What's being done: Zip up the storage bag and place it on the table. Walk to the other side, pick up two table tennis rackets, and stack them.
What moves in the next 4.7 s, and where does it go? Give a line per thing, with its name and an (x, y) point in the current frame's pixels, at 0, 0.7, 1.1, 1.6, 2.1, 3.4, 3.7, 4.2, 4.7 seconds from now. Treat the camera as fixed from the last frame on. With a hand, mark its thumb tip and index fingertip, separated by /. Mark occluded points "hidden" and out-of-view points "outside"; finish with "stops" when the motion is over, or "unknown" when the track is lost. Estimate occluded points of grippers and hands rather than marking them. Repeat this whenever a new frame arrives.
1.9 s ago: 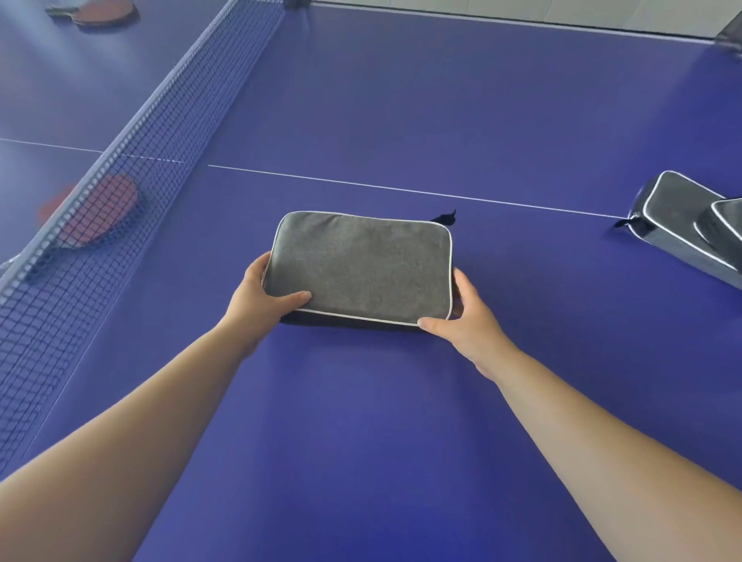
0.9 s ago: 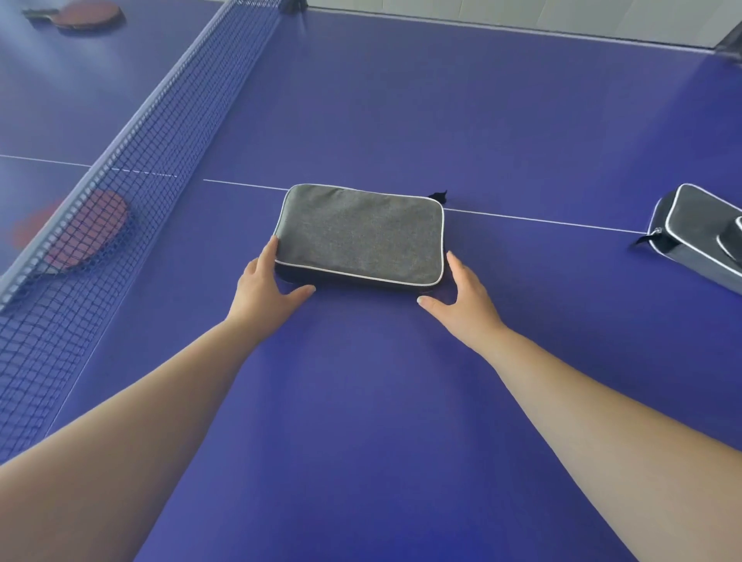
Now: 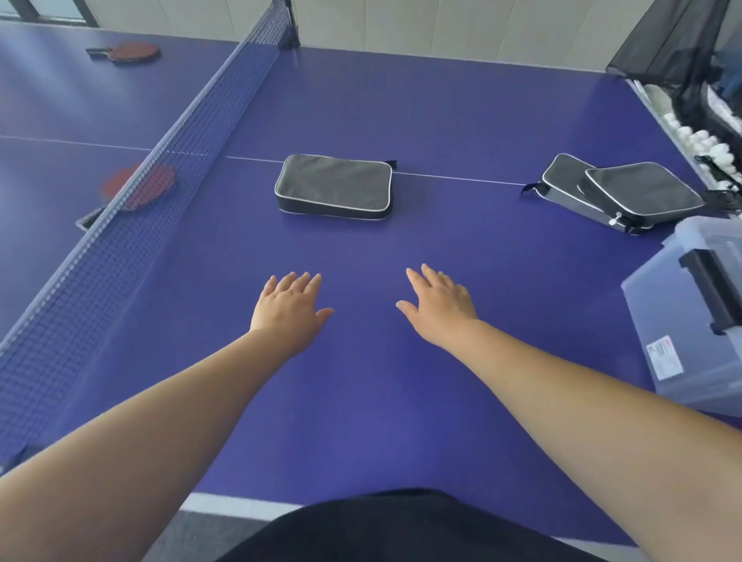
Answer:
left hand: (330, 305)/(315, 270) (301, 541)/(265, 478) outside outside outside outside outside outside outside
right hand: (400, 299)/(413, 267) (373, 510)/(385, 440) outside outside outside outside outside outside outside/(18, 231)

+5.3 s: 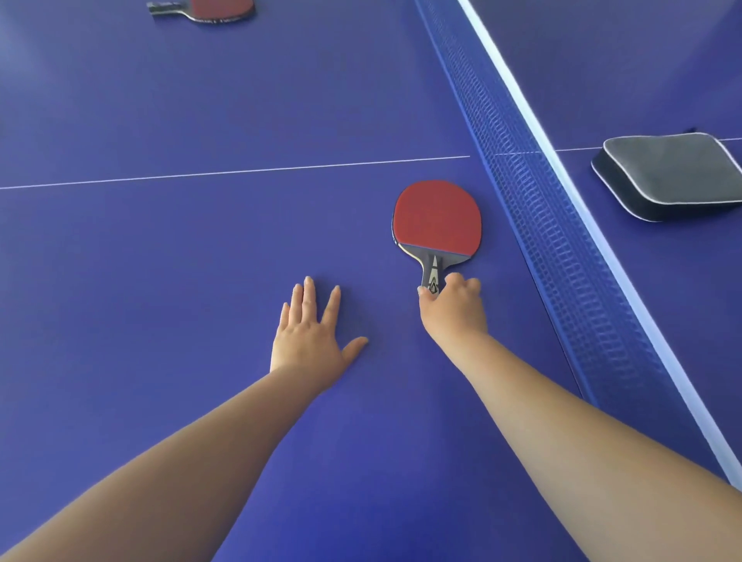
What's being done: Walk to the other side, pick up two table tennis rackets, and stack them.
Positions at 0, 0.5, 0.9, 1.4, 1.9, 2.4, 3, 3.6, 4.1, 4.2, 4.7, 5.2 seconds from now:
red table tennis racket: (437, 224) (435, 225) (362, 247) (140, 340) outside outside outside outside outside outside outside (40, 446)
red table tennis racket: outside outside outside outside outside outside outside (10, 446) (11, 444) (20, 440) (13, 439) (61, 434)
left hand: (363, 334)/(334, 283) (363, 331)/(334, 281) (265, 353)/(256, 312) outside outside outside outside outside/(5, 560) outside outside/(17, 561) (6, 538)/(12, 553) outside
right hand: (424, 286)/(447, 287) (425, 276)/(426, 292) (355, 320)/(373, 340) (107, 448)/(137, 462) outside outside outside outside outside outside (172, 524)/(201, 460) (248, 517)/(273, 446)

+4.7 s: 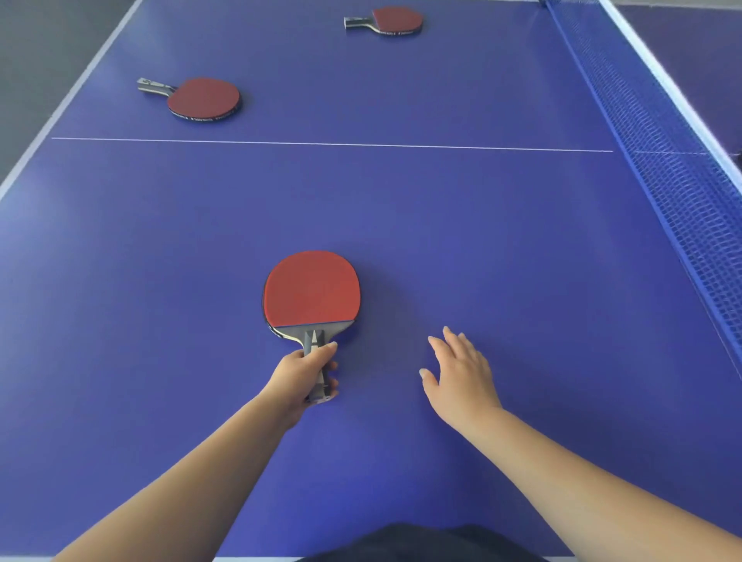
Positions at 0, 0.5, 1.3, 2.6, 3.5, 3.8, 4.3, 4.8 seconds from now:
red table tennis racket: (312, 294) (367, 288) outside hidden outside outside outside outside
red table tennis racket: (310, 298) (370, 296) outside hidden outside outside outside outside
left hand: (335, 345)/(331, 359) (393, 354)/(387, 367) outside unknown
right hand: (424, 364)/(434, 331) (485, 363)/(499, 322) outside outside outside outside outside outside

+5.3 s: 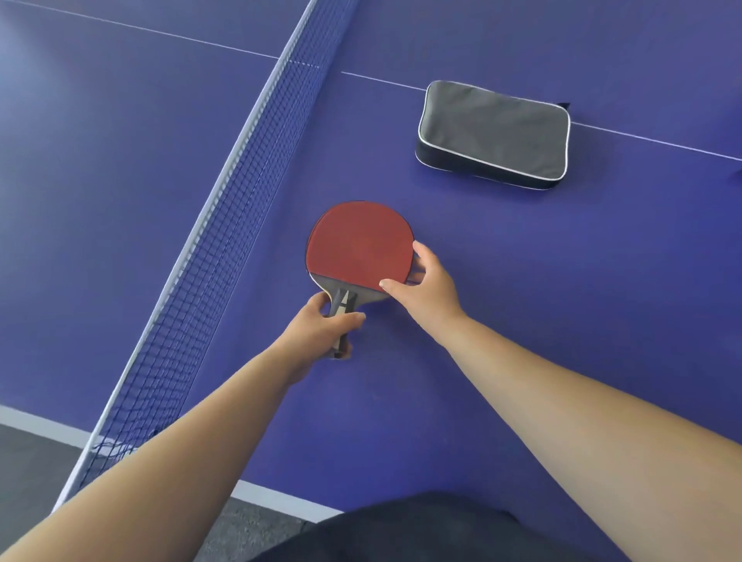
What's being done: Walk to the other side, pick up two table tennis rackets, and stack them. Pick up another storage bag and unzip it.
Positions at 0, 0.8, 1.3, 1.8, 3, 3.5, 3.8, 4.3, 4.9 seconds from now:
red table tennis racket: (358, 254) (352, 260) (352, 264) stops
left hand: (363, 316)/(352, 302) (334, 321)/(331, 305) (416, 328)/(410, 272) (642, 458)/(655, 396) outside outside outside outside outside
right hand: (380, 281)/(411, 241) (376, 287)/(414, 246) (523, 340)/(559, 312) outside outside outside outside outside outside

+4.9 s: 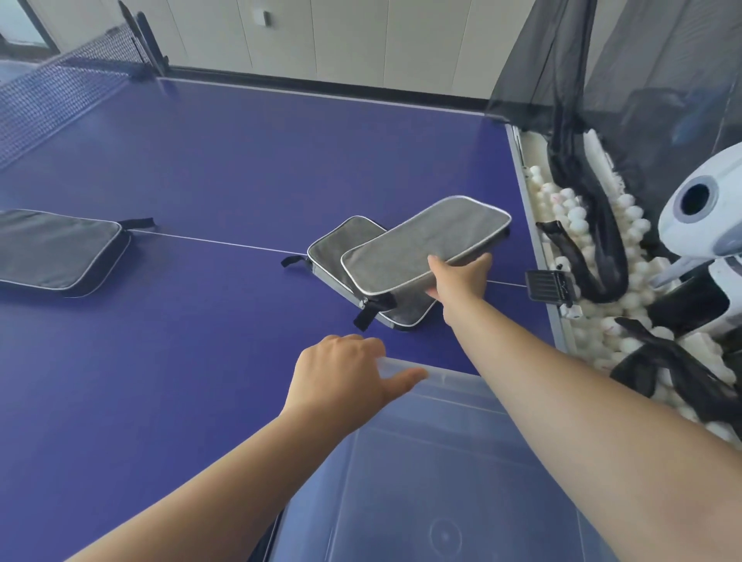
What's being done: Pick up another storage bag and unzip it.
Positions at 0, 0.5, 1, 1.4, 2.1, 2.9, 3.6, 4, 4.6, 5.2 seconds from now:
gray racket bag with white piping: (425, 248) (399, 217) (206, 261) (11, 363) outside outside outside outside outside outside
left hand: (419, 365)/(370, 366) (385, 363)/(368, 344) (8, 329)/(16, 284) outside outside outside outside outside outside outside
right hand: (429, 256)/(470, 254) (421, 239)/(492, 195) (215, 296)/(274, 229) outside/(10, 313) outside outside outside outside outside outside

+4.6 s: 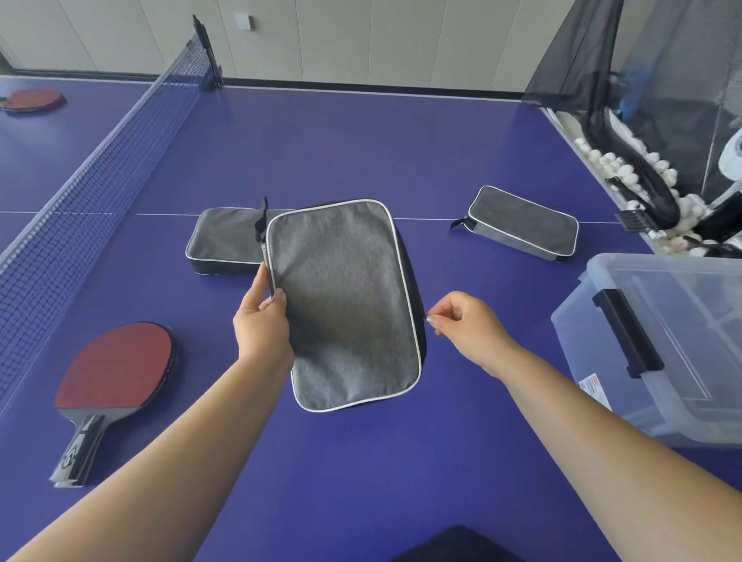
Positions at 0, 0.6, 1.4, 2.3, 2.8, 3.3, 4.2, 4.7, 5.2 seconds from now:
gray racket bag with white piping: (345, 305) (328, 293) (378, 331) (417, 381) (420, 368) (369, 377) (338, 375) stops
left hand: (283, 295)/(270, 263) (282, 328)/(267, 295) (319, 322)/(306, 295) (383, 418)/(366, 360) (422, 375)/(392, 340) (286, 384)/(275, 349) (230, 394)/(227, 370) (295, 413)/(287, 377) (215, 401)/(204, 372)
right hand: (432, 314)/(432, 318) (400, 359)/(404, 359) (467, 332)/(457, 329) (456, 389)/(451, 375) (447, 333)/(447, 330) (449, 391)/(454, 363) (424, 377)/(425, 359) (385, 392)/(391, 361) (365, 396)/(376, 358)

